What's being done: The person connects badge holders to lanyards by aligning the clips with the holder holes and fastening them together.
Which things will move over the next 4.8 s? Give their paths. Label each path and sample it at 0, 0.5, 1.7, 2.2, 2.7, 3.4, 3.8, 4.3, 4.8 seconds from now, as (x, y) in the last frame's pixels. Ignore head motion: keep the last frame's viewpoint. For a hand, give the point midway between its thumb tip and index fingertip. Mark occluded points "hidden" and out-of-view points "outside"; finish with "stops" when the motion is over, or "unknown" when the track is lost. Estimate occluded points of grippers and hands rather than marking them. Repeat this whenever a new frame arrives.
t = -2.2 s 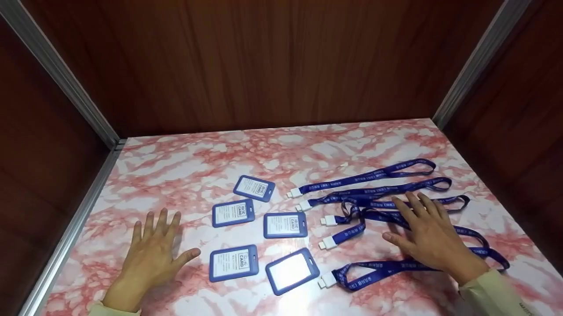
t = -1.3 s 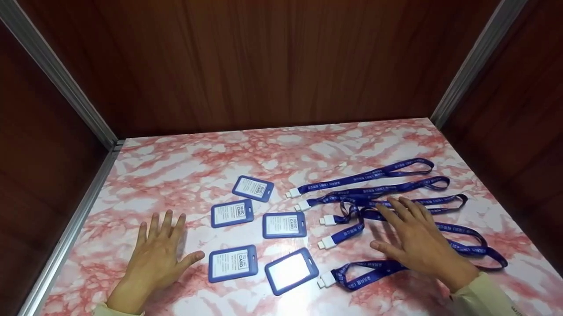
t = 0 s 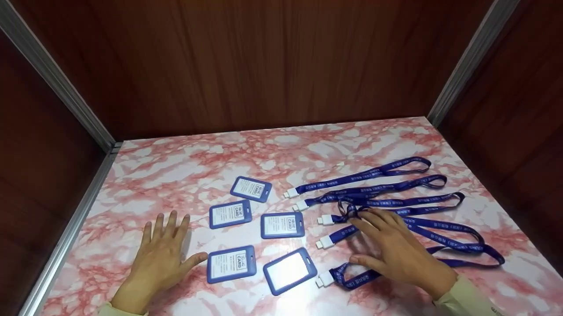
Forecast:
right hand: (354, 236) (344, 243) (330, 271) (329, 276) (329, 277) (333, 278) (333, 278) (331, 275) (331, 273)

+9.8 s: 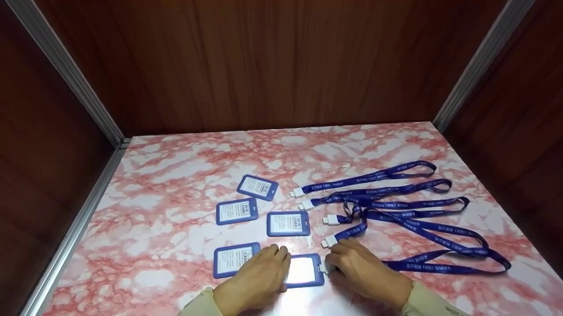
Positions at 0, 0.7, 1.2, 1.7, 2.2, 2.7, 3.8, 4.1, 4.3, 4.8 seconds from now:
left hand: (292, 268) (293, 268) (293, 269) (294, 267) (295, 269) (296, 271) (293, 263) (289, 263) (285, 263) (277, 260)
right hand: (333, 268) (334, 267) (332, 267) (331, 267) (331, 267) (331, 267) (328, 262) (328, 260) (329, 257) (330, 253)

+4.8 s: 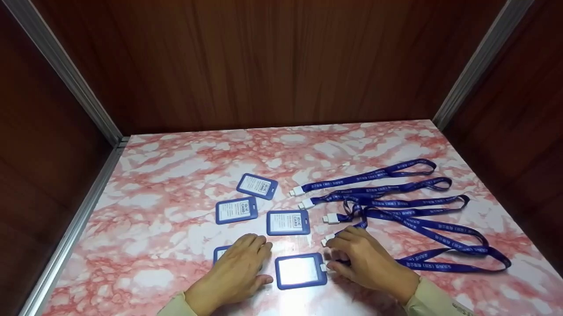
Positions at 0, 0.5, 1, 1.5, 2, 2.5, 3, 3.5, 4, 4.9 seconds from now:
left hand: (277, 259) (271, 258) (266, 255) (262, 255) (257, 255) (255, 255) (252, 255) stops
right hand: (331, 252) (331, 248) (333, 244) (335, 241) stops

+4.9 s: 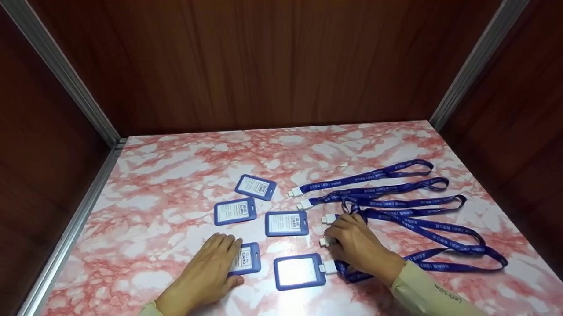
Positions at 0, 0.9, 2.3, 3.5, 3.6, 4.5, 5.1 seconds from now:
blue lanyard with white clip: (409, 223) (409, 224) (406, 228) (398, 231) (396, 231) (392, 233) (386, 234)
right hand: (334, 240) (330, 240) (319, 240) (310, 241) (309, 241) (303, 243) (297, 243)

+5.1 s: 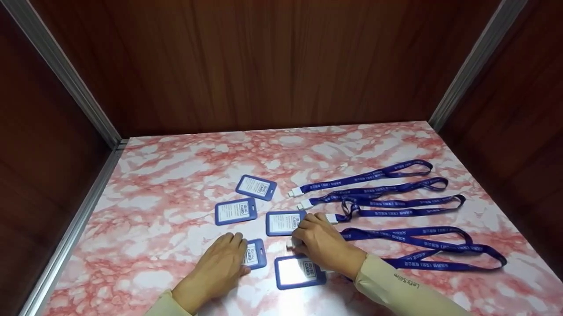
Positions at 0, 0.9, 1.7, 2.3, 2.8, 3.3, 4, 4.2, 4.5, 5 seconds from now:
blue lanyard with white clip: (386, 233) (379, 234) (372, 235) (368, 235) (366, 235) (364, 235) stops
right hand: (298, 243) (292, 245) (285, 245) (280, 247) stops

